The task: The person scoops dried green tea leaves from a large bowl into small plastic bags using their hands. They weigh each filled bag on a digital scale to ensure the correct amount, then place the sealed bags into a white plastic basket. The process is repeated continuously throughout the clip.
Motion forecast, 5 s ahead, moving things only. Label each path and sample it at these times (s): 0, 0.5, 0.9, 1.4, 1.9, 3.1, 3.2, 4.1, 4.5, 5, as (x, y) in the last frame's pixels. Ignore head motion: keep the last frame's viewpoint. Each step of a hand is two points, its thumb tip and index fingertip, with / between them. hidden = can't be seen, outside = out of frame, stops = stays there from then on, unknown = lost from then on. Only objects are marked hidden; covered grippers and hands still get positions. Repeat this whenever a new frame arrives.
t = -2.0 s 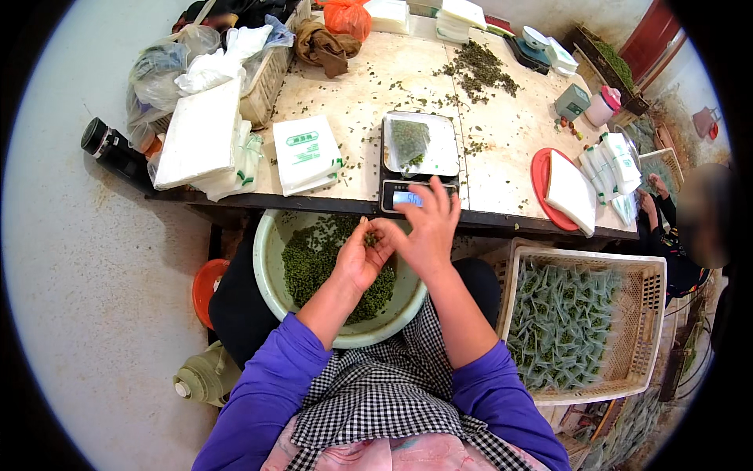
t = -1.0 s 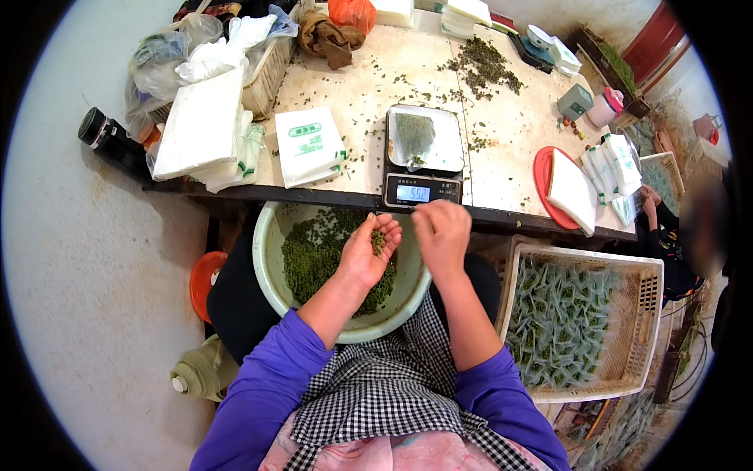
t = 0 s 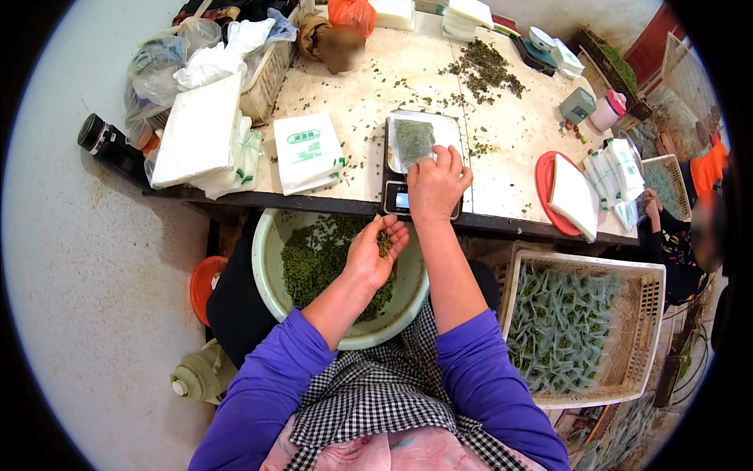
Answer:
small clear plastic bag: (413, 140) (413, 140) (413, 140) (413, 140) (413, 140) (413, 140) (415, 141) (374, 299) (374, 307) (512, 296)
left hand: (379, 216)/(392, 221) (378, 210)/(394, 210) (356, 253)/(362, 249) (346, 271)/(344, 256) (357, 277)/(359, 266) (348, 267)/(350, 259) (350, 267)/(351, 260) (379, 311)/(376, 278) (376, 318)/(372, 292) (402, 306)/(413, 271)
right hand: (416, 167)/(421, 167) (415, 209)/(419, 207) (406, 247)/(413, 244) (433, 176)/(421, 162) (444, 195)/(428, 187) (426, 165)/(441, 138) (423, 160)/(436, 135) (383, 319)/(395, 302) (375, 335)/(374, 312) (511, 309)/(512, 314)

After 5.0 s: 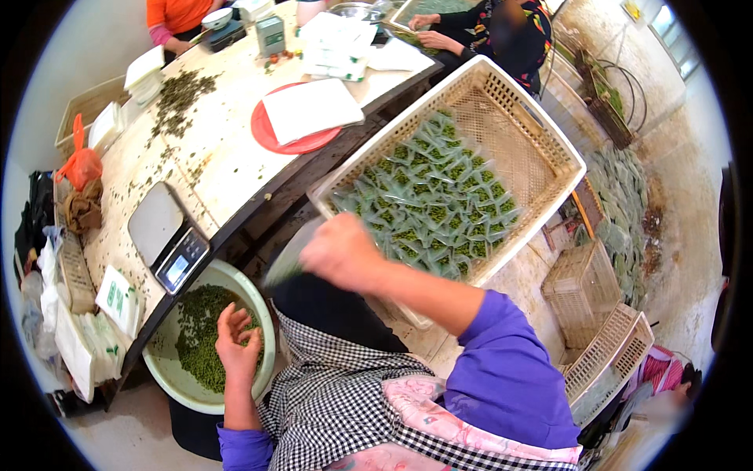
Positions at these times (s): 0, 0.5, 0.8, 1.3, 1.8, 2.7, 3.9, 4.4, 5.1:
small clear plastic bag: (119, 297) (119, 297) (119, 297) (119, 297) (118, 299) (216, 378) (158, 375) (208, 369) (216, 370)
left hand: (256, 333)/(233, 305) (250, 330)/(239, 315) (210, 336)/(206, 332) (137, 320)/(134, 314) (132, 311)/(130, 320) (230, 403)/(222, 396) (166, 387)/(157, 387) (215, 376)/(208, 376) (228, 383)/(219, 381)
right hand: (315, 263)/(320, 265) (518, 207)/(518, 207) (481, 161)/(481, 159) (184, 263)/(178, 263) (134, 301)/(126, 279) (235, 371)/(232, 363) (204, 355)/(198, 339) (167, 340)/(164, 328) (193, 380)/(181, 370)

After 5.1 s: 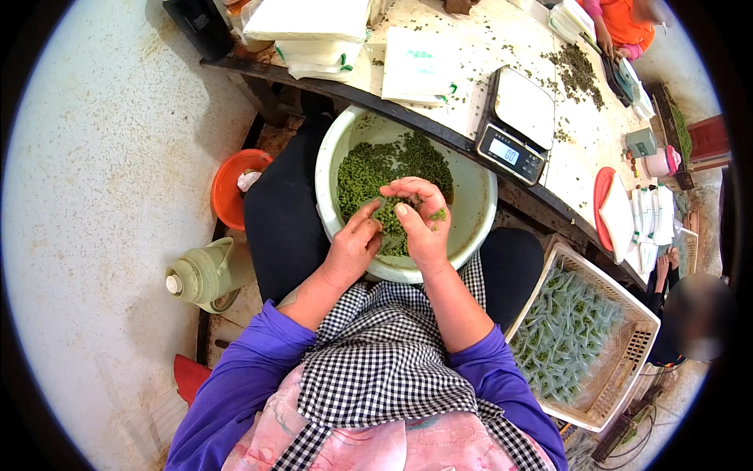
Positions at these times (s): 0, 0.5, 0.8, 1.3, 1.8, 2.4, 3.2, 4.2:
small clear plastic bag: (392, 219) (390, 226) (385, 224) (387, 223) (394, 222) (461, 160) (534, 118) (534, 118)
left hand: (376, 235)/(378, 226) (379, 237)/(378, 233) (375, 233)/(374, 228) (373, 233)/(373, 229) (377, 235)/(375, 234) (354, 200)/(357, 190) (366, 192)/(360, 187) (453, 177)/(453, 177)
right hand: (397, 208)/(401, 188) (399, 229)/(401, 196) (396, 223)/(400, 190) (402, 223)/(403, 208) (412, 223)/(414, 208) (493, 162)/(494, 162) (497, 197)/(499, 190) (461, 206)/(458, 206)

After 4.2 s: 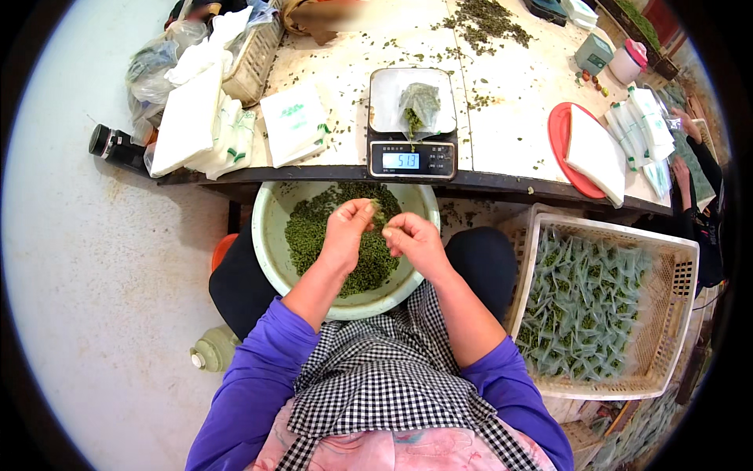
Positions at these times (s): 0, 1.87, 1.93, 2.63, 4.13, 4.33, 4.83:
small clear plastic bag: (418, 108) (418, 108) (418, 108) (418, 108) (433, 103) (433, 96) (348, 253)
left hand: (371, 206)/(374, 204) (331, 250)/(330, 248) (332, 250)/(330, 248) (336, 232)/(336, 232) (342, 248)/(340, 235) (343, 243)/(339, 229) (352, 266)/(344, 231)
right hand: (386, 231)/(386, 231) (373, 268)/(381, 266) (374, 265)/(381, 261) (372, 212)/(376, 195) (433, 122)/(447, 97) (442, 108)/(448, 93) (351, 250)/(352, 238)

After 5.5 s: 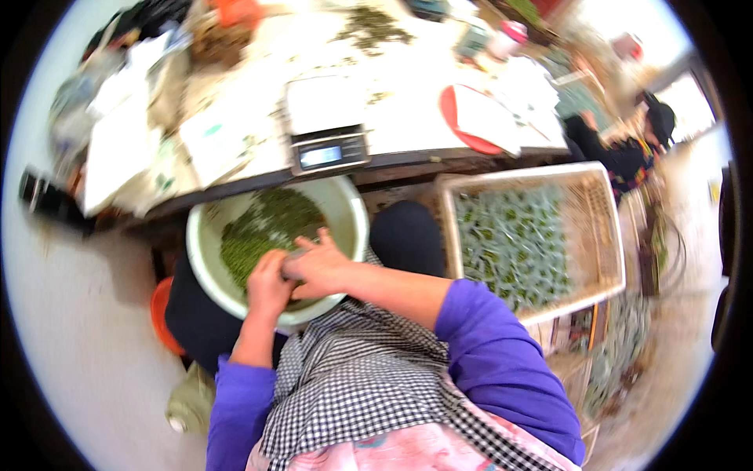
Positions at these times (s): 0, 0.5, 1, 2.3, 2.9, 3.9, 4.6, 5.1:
small clear plastic bag: (292, 266) (452, 204) hidden hidden hidden hidden hidden hidden
small clear plastic bag: (213, 144) (213, 144) (213, 144) (222, 155) (262, 230) (186, 244) (201, 249) (268, 270)
left hand: (290, 276)/(282, 253) (327, 261)/(326, 220) (321, 256)/(324, 235) (243, 187)/(236, 192) (292, 265)/(289, 261) (185, 265)/(176, 264) (204, 267)/(199, 267) (273, 288)/(265, 282)
right hand: (298, 294)/(292, 275) (471, 220)/(468, 220) (562, 274)/(563, 277) (247, 176)/(248, 160) (291, 228)/(295, 229) (243, 220)/(253, 204) (247, 237)/(249, 222) (257, 244)/(258, 217)

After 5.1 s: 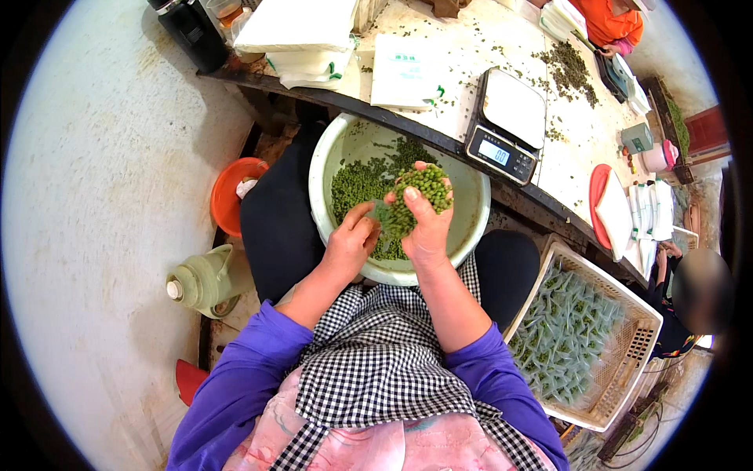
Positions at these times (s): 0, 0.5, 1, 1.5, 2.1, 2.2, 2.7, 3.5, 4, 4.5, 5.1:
small clear plastic bag: (384, 217) (386, 215) (391, 226) (393, 227) (397, 192) (395, 185) (409, 223) (519, 113) (519, 113) (519, 113) (486, 142)
left hand: (373, 234)/(372, 225) (372, 239)/(372, 230) (377, 242)/(380, 238) (374, 237)/(381, 229) (368, 194)/(369, 186) (363, 192)/(365, 183) (388, 214)/(393, 206) (388, 189)/(384, 180) (416, 202)/(411, 198) (406, 209)/(408, 192) (421, 197)/(420, 157)
right hand: (405, 191)/(418, 167) (394, 212)/(405, 186) (402, 225)/(401, 210) (405, 221)/(405, 214) (437, 201)/(438, 191) (444, 205)/(445, 196) (423, 218)/(427, 211) (493, 195)/(494, 194) (426, 210)/(433, 193) (507, 146)/(532, 132) (507, 148)/(515, 132)

